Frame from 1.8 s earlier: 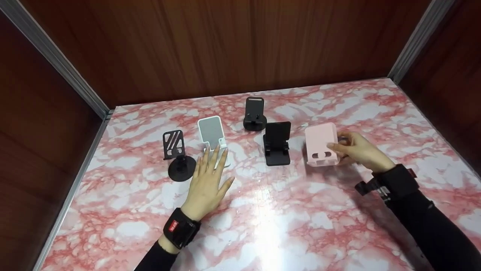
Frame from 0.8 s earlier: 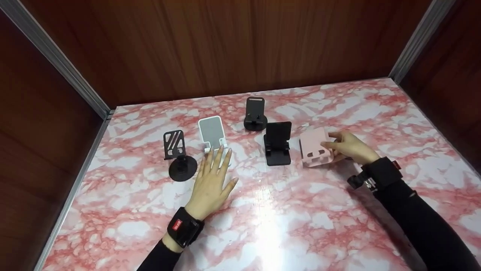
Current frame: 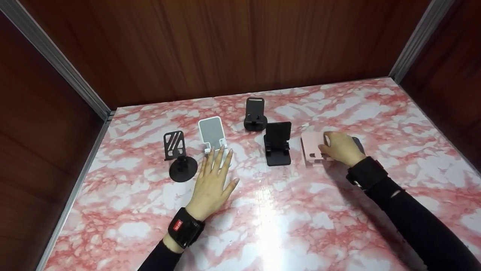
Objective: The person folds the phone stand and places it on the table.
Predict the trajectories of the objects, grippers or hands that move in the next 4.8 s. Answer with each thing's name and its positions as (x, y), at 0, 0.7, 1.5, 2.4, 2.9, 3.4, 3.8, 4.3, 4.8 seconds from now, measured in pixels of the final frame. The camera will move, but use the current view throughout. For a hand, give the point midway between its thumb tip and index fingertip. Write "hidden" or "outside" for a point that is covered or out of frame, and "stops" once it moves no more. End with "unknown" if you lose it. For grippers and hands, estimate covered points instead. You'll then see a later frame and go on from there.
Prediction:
left hand: (238, 163) (247, 163) (265, 139) (274, 132) (272, 129) (267, 125) (271, 125) (275, 126) (273, 123)
right hand: (326, 144) (315, 133) (304, 144) (302, 145) (303, 149) (297, 148) (293, 146) (291, 150) (293, 152)

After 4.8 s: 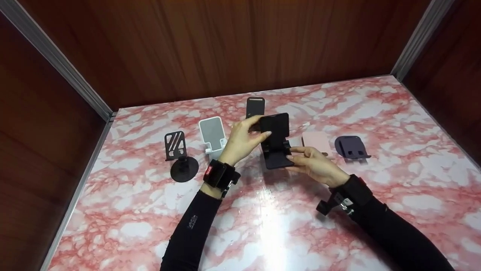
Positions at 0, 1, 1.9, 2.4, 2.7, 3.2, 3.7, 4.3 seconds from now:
left hand: (273, 122) (275, 126) (277, 125) (277, 134) (275, 137) (275, 139) (265, 127) (265, 142)

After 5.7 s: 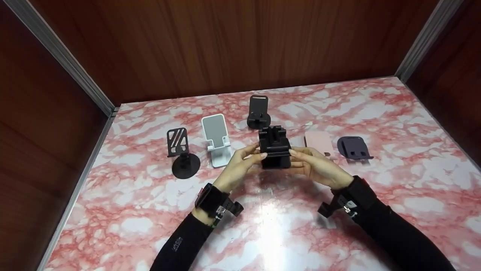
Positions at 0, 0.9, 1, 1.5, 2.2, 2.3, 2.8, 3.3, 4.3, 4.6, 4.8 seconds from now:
black phone stand with rectangular base: (274, 148) (273, 148) (273, 148) (273, 147) (278, 141) (280, 139) (286, 142) (287, 144) (286, 147) stops
left hand: (267, 146) (266, 150) (266, 150) (265, 151) (266, 149) (265, 150) stops
right hand: (288, 150) (287, 153) (287, 153) (288, 154) (293, 147) (295, 146) (298, 146) (300, 147) (299, 146) (296, 148) (293, 147)

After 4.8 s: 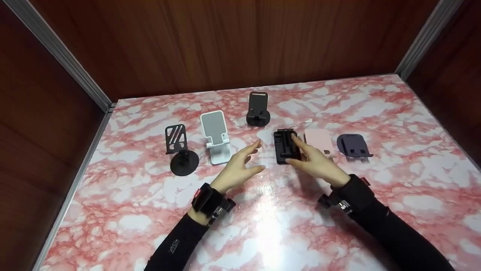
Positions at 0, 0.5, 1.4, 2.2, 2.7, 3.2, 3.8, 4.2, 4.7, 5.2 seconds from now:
dark gray phone stand with round base: (258, 109) (258, 109) (258, 109) (259, 110) (259, 114) (264, 117) (263, 129) (269, 144) (272, 149) (271, 150)
left hand: (265, 151) (267, 138) (259, 110) (255, 106) (256, 113) (260, 115) (258, 124) (263, 139) (267, 144) (267, 145)

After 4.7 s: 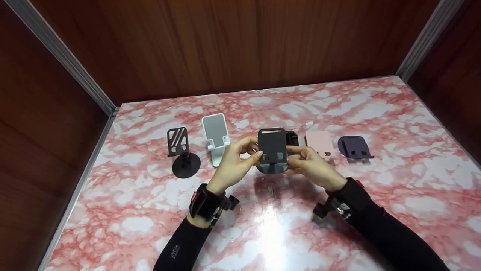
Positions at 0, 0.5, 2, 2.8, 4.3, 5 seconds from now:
right hand: (286, 152) (285, 153) (286, 149) (289, 140) (290, 132) (289, 129)

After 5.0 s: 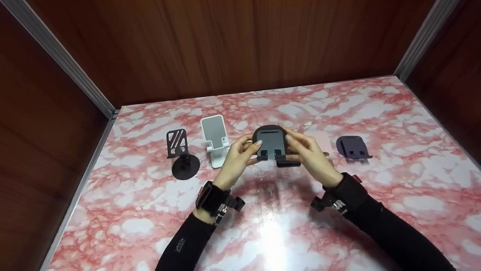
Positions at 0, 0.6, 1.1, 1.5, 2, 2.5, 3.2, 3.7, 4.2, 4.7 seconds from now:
dark gray phone stand with round base: (270, 143) (270, 145) (269, 148) (269, 149) (269, 151) (269, 152) (268, 153) (265, 147) (260, 141) (256, 147)
left hand: (265, 139) (266, 140) (266, 144) (266, 145) (266, 146) (266, 147) (264, 148) (256, 140) (244, 139) (234, 137)
right hand: (287, 130) (283, 136) (283, 138) (282, 139) (282, 140) (281, 142) (279, 144) (276, 140) (270, 134) (264, 132)

